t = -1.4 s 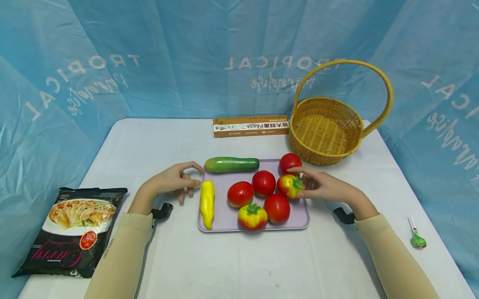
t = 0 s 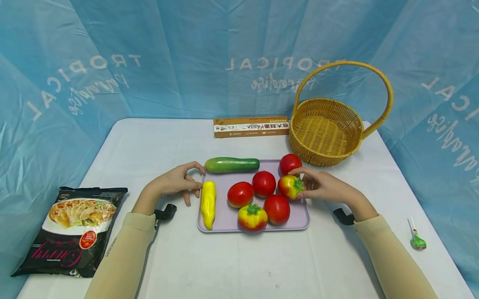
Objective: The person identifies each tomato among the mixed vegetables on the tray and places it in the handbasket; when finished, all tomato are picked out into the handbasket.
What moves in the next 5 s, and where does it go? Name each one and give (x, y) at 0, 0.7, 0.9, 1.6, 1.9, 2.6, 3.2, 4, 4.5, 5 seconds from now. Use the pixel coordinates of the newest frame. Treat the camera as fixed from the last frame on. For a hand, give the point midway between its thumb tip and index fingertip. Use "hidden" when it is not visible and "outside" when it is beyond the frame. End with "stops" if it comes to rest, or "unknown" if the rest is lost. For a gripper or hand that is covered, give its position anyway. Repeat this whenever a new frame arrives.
red-yellow tomato with green stem: (291, 187) (294, 182) (297, 178) (313, 135) (316, 122) (310, 122) (306, 131) stops
right hand: (287, 186) (293, 180) (296, 176) (312, 134) (314, 120) (307, 120) (302, 130) (303, 127) (299, 139) (288, 158)

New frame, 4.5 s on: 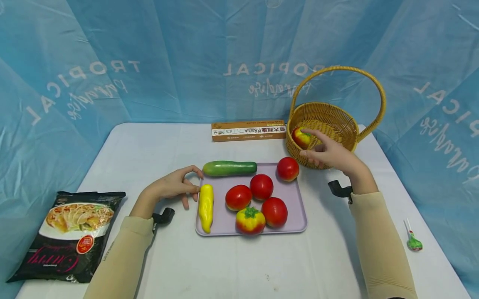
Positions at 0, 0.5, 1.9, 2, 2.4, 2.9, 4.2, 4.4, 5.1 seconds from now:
red tomato: (287, 169) (287, 169) (287, 169) (287, 169) (288, 169) (287, 169) (317, 124) (322, 126) (322, 136)
right hand: (296, 142) (285, 161) (282, 165) (281, 166) (281, 166) (281, 166) (313, 123) (317, 123) (314, 132)

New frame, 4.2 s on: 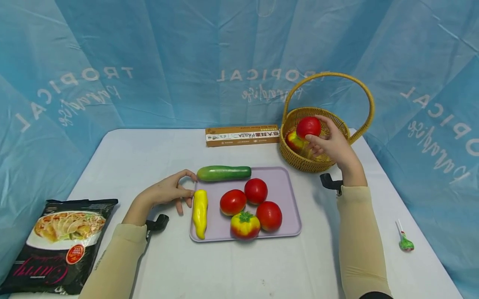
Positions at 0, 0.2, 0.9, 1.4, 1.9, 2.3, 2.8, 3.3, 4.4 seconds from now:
red tomato: (308, 128) (313, 130) (315, 139) (312, 145) (321, 153) stops
right hand: (305, 127) (310, 127) (307, 136) (303, 141) (305, 135) (297, 129) (264, 154) (254, 174) (250, 186)

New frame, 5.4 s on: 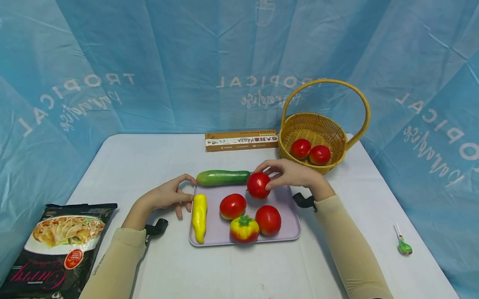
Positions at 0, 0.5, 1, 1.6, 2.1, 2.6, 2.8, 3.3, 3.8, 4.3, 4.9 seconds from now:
red tomato: (258, 185) (277, 160) (295, 135) (295, 136) (292, 138) stops
right hand: (255, 181) (275, 156) (294, 130) (290, 134) (290, 135) (295, 130) (297, 125) (284, 128) (256, 157) (237, 185) (229, 196)

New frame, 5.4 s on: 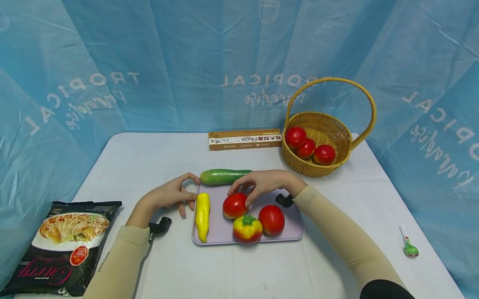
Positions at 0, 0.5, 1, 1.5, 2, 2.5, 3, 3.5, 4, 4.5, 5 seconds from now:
red tomato with yellow patch: (236, 206) (236, 205) (239, 193) (265, 164) (294, 146) (313, 144) (323, 150) (322, 154) (322, 156) stops
right hand: (232, 200) (232, 199) (238, 188) (265, 160) (295, 144) (312, 141) (321, 144) (319, 151) (319, 152) (319, 149) (304, 151)

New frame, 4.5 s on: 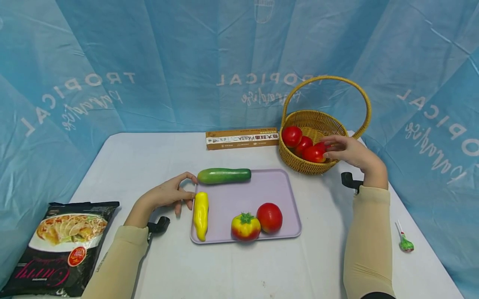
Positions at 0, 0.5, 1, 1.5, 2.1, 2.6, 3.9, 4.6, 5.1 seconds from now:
red tomato: (269, 218) (269, 218) (269, 218) (269, 218) (269, 217) (270, 210) (302, 142) (301, 145) (299, 145)
right hand: (316, 147) (300, 149) (265, 184) (262, 205) (261, 209) (263, 201) (300, 136) (298, 140) (300, 134)

